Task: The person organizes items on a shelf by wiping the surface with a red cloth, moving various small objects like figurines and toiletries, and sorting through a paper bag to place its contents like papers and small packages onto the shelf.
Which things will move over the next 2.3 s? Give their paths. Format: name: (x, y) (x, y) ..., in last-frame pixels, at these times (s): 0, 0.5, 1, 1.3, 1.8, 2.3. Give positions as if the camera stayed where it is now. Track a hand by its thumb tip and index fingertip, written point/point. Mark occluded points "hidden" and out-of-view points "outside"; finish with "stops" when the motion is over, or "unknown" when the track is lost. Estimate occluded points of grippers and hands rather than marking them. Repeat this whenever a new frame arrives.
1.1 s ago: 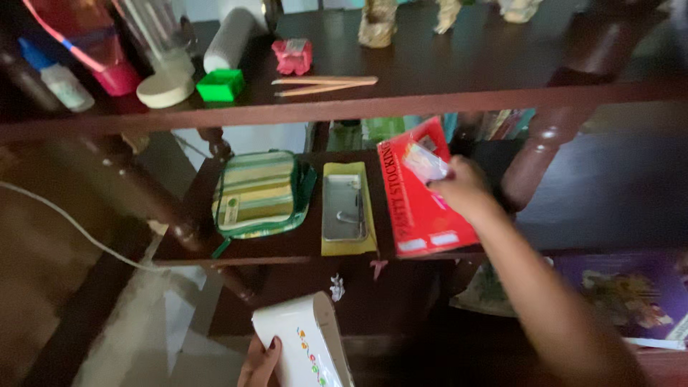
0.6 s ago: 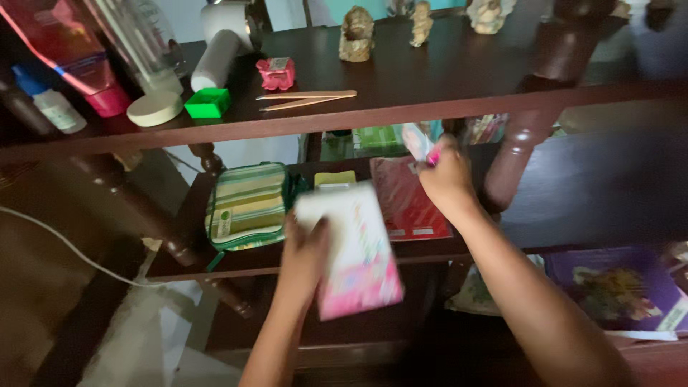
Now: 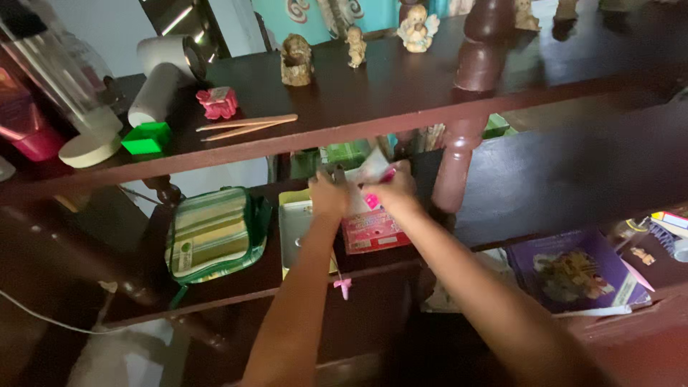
small clear packet with pink label: (373, 178) (365, 193) stops
blue and white plastic packet: (462, 285) (462, 285) (462, 285) (462, 285) (446, 294) (462, 296)
left hand: (345, 172)/(326, 167) (358, 192)/(343, 168) (463, 319)/(462, 305) (492, 274)/(455, 256) (496, 231)/(468, 221) (525, 291)/(507, 293)
right hand: (366, 186)/(389, 163) (369, 218)/(380, 181) (527, 307)/(515, 303) (531, 282)/(527, 279) (534, 290)/(533, 287) (523, 298)/(518, 293)

